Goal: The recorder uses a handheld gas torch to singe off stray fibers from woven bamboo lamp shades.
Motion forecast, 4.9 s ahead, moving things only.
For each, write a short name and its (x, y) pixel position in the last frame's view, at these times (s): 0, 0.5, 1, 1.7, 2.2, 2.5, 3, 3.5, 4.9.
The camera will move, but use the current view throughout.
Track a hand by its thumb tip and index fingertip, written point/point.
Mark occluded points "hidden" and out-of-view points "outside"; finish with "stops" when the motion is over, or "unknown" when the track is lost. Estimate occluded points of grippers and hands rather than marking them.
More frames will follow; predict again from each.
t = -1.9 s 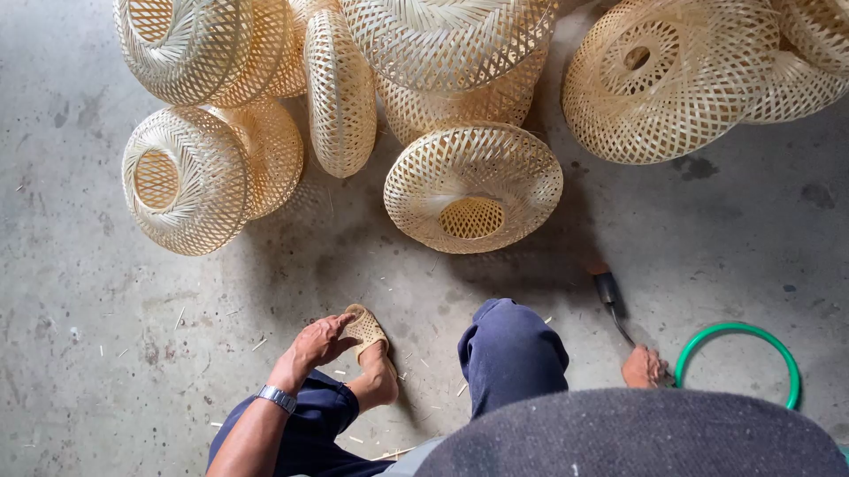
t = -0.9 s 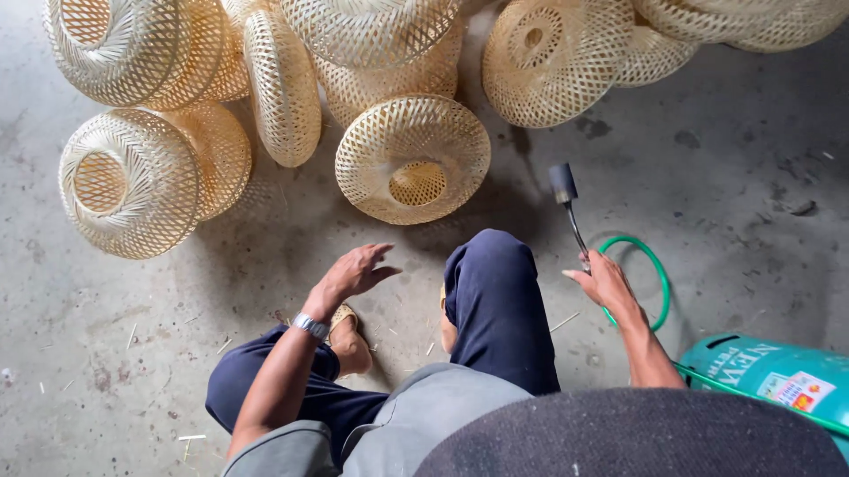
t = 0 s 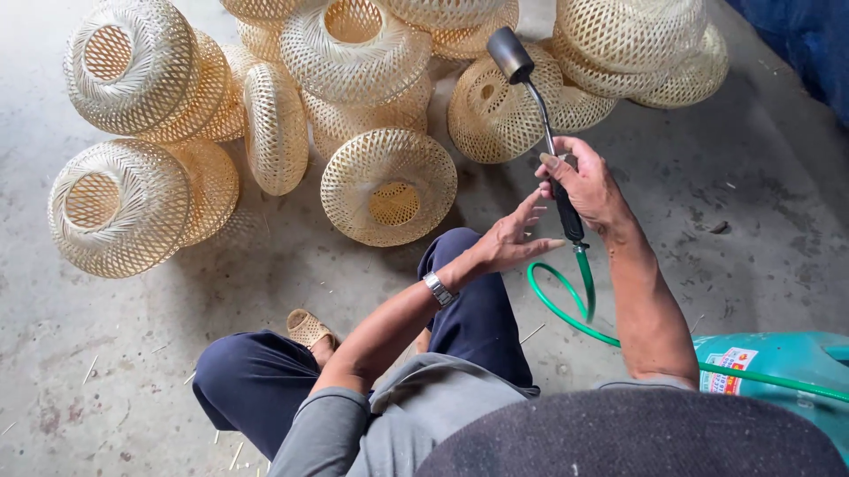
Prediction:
gas torch with green hose: (550, 143) (531, 108) (537, 132) (528, 101) (528, 103) (528, 105) (529, 105) (530, 105) (454, 181)
left hand: (554, 249)/(551, 189) (563, 213)/(567, 187) (555, 227)/(547, 217) (563, 159)/(566, 116) (542, 155)/(552, 124) (541, 152)/(551, 127) (546, 157)/(552, 126) (547, 156)/(551, 124) (408, 257)/(412, 265)
right hand: (547, 158)/(547, 147) (525, 126)/(539, 96) (526, 176)/(539, 177) (514, 160)/(522, 151) (523, 163)/(528, 160) (523, 161)/(528, 160) (521, 160)/(526, 158) (522, 157)/(528, 156) (465, 210)/(485, 206)

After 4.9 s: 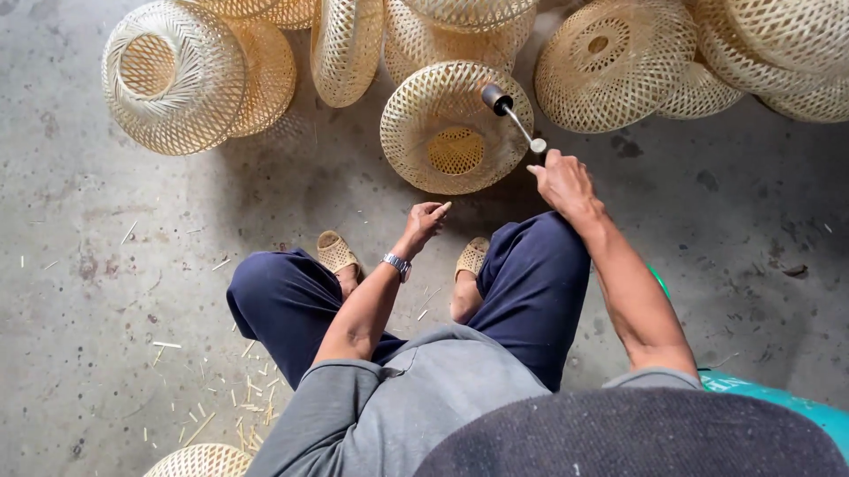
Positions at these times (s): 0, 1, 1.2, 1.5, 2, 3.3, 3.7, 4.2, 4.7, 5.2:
gas torch with green hose: (527, 135) (545, 125) (568, 116) (631, 89) (674, 88) (600, 101) (612, 103) (612, 104) (564, 121) (482, 136)
left hand: (449, 203)/(449, 212) (475, 180)/(472, 164) (565, 175)/(555, 124) (638, 168)/(646, 125) (666, 167)/(682, 130) (622, 169)/(638, 131) (628, 170)/(646, 140) (628, 169)/(645, 140) (536, 208)/(539, 164) (454, 252)/(445, 229)
right hand: (529, 170)/(550, 172) (548, 167)/(568, 158) (563, 165)/(578, 152) (603, 163)/(608, 159) (632, 159)/(638, 163) (592, 170)/(603, 174) (599, 169)/(608, 173) (601, 171)/(610, 174) (565, 159)/(583, 152) (510, 159)/(518, 154)

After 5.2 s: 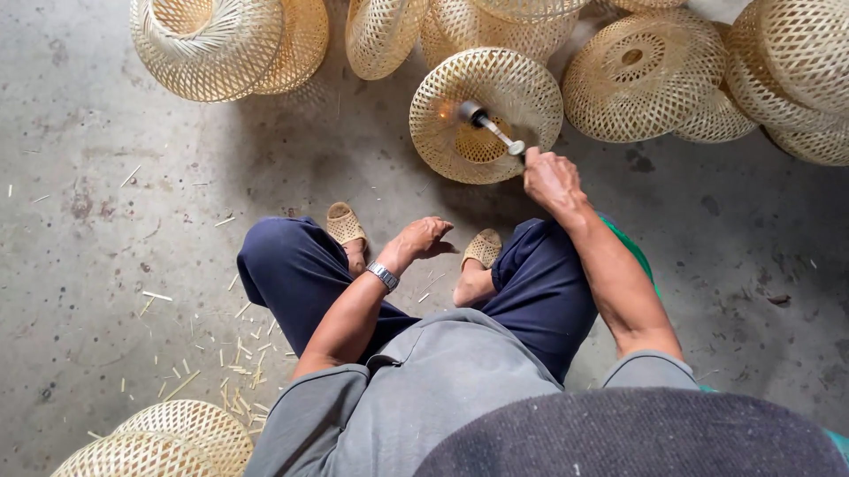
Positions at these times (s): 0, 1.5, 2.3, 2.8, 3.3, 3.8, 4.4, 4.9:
gas torch with green hose: (505, 140) (604, 153) (599, 152) (596, 156) (519, 128) (566, 133) (590, 193) (600, 191)
woven bamboo lamp shade: (486, 115) (486, 115) (486, 115) (486, 115) (486, 115) (486, 115) (506, 118) (488, 138)
left hand: (456, 251)/(450, 226) (614, 213)/(629, 188) (611, 211)/(626, 184) (612, 216)/(628, 186) (485, 261)/(487, 243) (473, 251)/(468, 232) (486, 206)/(483, 180) (452, 195)/(447, 196)
right hand: (530, 167)/(538, 164) (591, 211)/(600, 210) (588, 214)/(597, 212) (587, 216)/(598, 215) (533, 160)/(545, 160) (574, 168)/(589, 168) (600, 223)/(615, 216) (607, 219)/(620, 205)

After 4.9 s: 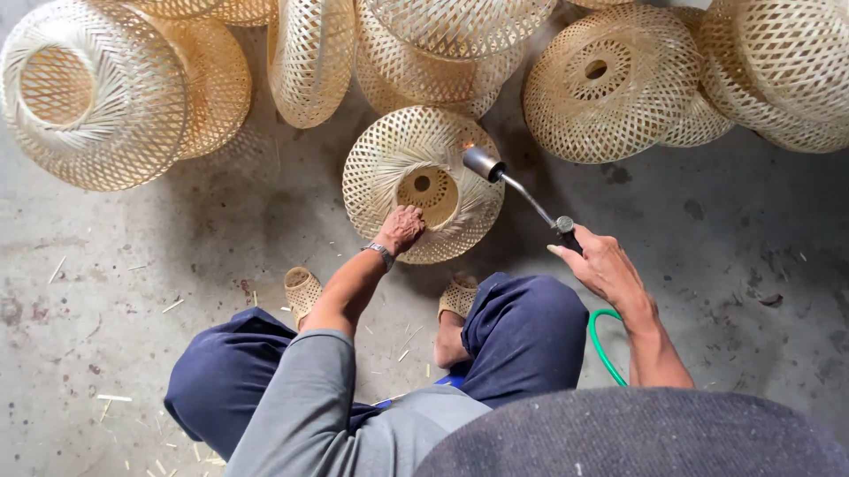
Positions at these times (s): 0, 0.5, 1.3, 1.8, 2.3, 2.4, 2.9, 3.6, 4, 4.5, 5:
gas torch with green hose: (545, 216) (533, 216) (529, 252) (512, 228) (445, 230) (438, 237) (434, 232) (474, 195) (475, 187) (453, 177) (421, 191)
woven bamboo lamp shade: (423, 184) (366, 182) (283, 219) (239, 250) (194, 261) (188, 265) (183, 266) (188, 262) (203, 255) (242, 256) (283, 261)
left hand: (416, 225)/(412, 227) (388, 219)/(387, 219) (360, 222)/(347, 199) (323, 226)/(306, 208) (311, 236)/(292, 219) (309, 239)/(292, 223) (307, 241)/(290, 232) (303, 248)/(292, 239) (290, 252)/(288, 246) (299, 257)/(291, 259) (321, 246)/(314, 253)
right hand: (555, 245)/(567, 227) (548, 251)/(572, 243) (552, 292)/(578, 282) (530, 273)/(561, 273) (475, 278)/(496, 258) (465, 279)/(491, 261) (463, 272)/(485, 251) (489, 234)/(515, 220) (490, 230)/(515, 231) (476, 228)/(496, 213) (459, 234)/(467, 203)

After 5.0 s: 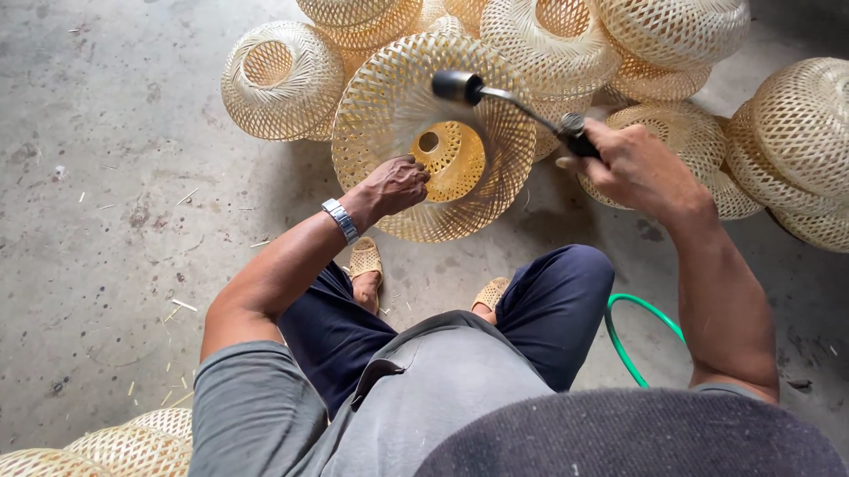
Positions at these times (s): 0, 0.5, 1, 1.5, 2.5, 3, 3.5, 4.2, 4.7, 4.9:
gas torch with green hose: (547, 123) (591, 83) (539, 191) (537, 188) (537, 171) (546, 142) (494, 140) (461, 130) (440, 122) (442, 126)
woven bamboo lamp shade: (434, 138) (444, 196) (417, 193) (389, 162) (391, 181) (428, 184) (420, 198) (409, 194) stops
left hand: (416, 190)/(409, 194) (458, 259)/(448, 236) (442, 233)/(442, 225) (402, 214)/(405, 213) (385, 241)/(409, 209) (416, 242)/(435, 208) (423, 247)/(439, 214) (431, 231)/(435, 224) (429, 234)/(425, 233) (430, 236)/(425, 236)
right hand: (567, 163)/(578, 144) (579, 124)/(595, 129) (552, 214)/(568, 213) (548, 214)/(567, 216) (557, 212)/(564, 195) (573, 173)/(576, 160) (521, 157)/(528, 153) (484, 159)/(496, 153) (462, 142)/(474, 129) (464, 156)/(480, 144)

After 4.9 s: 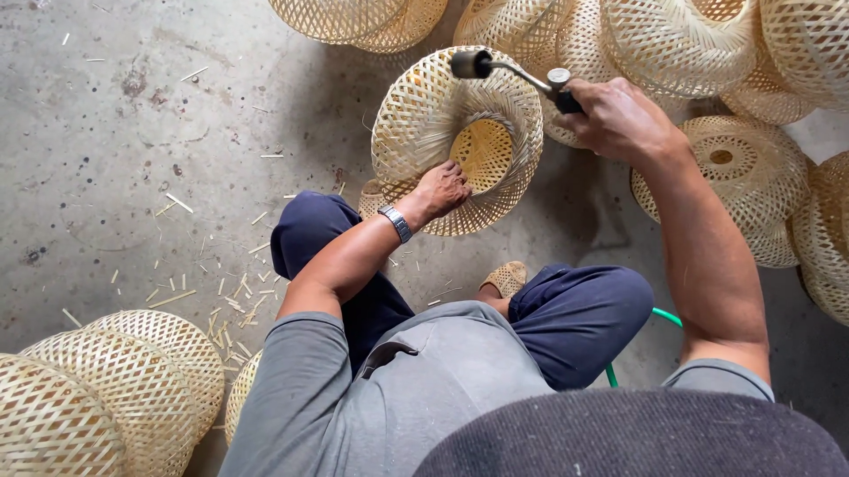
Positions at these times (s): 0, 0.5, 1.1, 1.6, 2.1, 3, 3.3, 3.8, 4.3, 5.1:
gas torch with green hose: (539, 83) (545, 145) (566, 119) (584, 102) (577, 93) (557, 165) (512, 176) (510, 170) (500, 145) (513, 127)
woven bamboo lamp shade: (456, 140) (460, 148) (452, 172) (447, 171) (455, 168) (451, 165) (463, 171) (442, 157) (432, 119) (466, 101)
left hand: (463, 194)/(457, 192) (448, 200)/(451, 194) (452, 233)/(466, 207) (445, 233)/(457, 206) (432, 238)/(441, 218) (446, 231)/(467, 189) (470, 234)/(475, 184) (482, 237)/(477, 192) (467, 195)/(458, 179) (469, 174)/(467, 162)
right hand: (553, 125)/(571, 115) (565, 188)/(572, 164) (582, 156)/(587, 135) (604, 136)/(615, 120) (599, 128)/(602, 103) (577, 209)/(579, 178) (527, 215)/(532, 194) (532, 211)/(539, 183) (535, 157)/(539, 154) (547, 151)/(554, 143)

